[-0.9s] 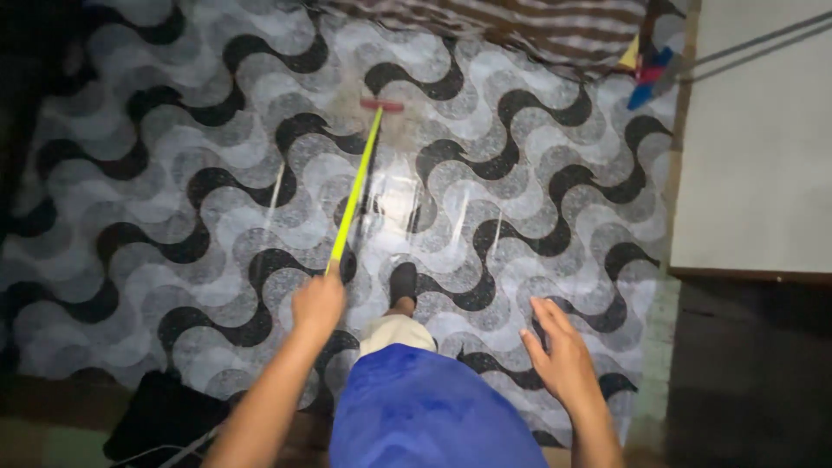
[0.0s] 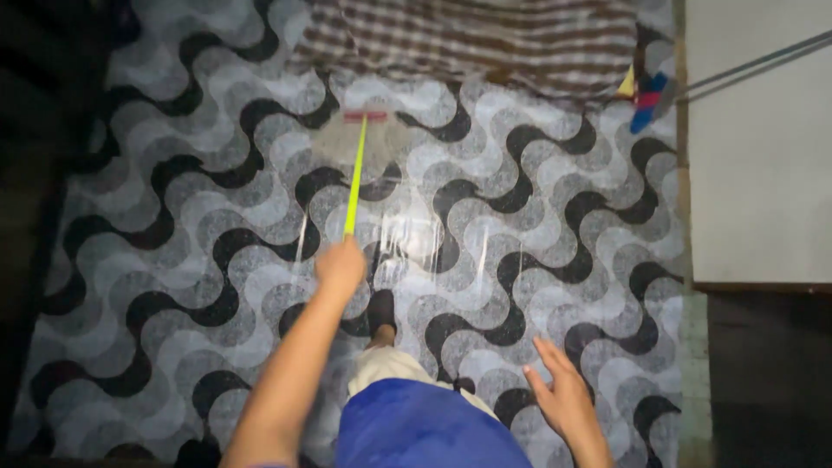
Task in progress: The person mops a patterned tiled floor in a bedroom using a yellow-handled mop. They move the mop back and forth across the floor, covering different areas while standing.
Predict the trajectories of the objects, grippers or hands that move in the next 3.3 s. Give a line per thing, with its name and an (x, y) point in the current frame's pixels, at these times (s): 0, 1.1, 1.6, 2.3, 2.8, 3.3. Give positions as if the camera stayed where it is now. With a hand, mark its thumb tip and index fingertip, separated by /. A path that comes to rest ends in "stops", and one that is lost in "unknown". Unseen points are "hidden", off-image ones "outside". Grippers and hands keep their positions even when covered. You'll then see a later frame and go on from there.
yellow-handled string mop: (358, 175) (252, 327) (235, 225) (200, 140) (127, 270) (126, 131)
left hand: (352, 254)/(350, 252) outside/(220, 444) (207, 324)/(212, 309) (180, 220)/(187, 203) (73, 409)/(82, 381) (103, 224)/(113, 207)
right hand: (528, 371)/(535, 342) (405, 379)/(409, 346) (402, 379)/(413, 347) (306, 332)/(324, 304) (263, 343)/(277, 312) (265, 290)/(286, 266)

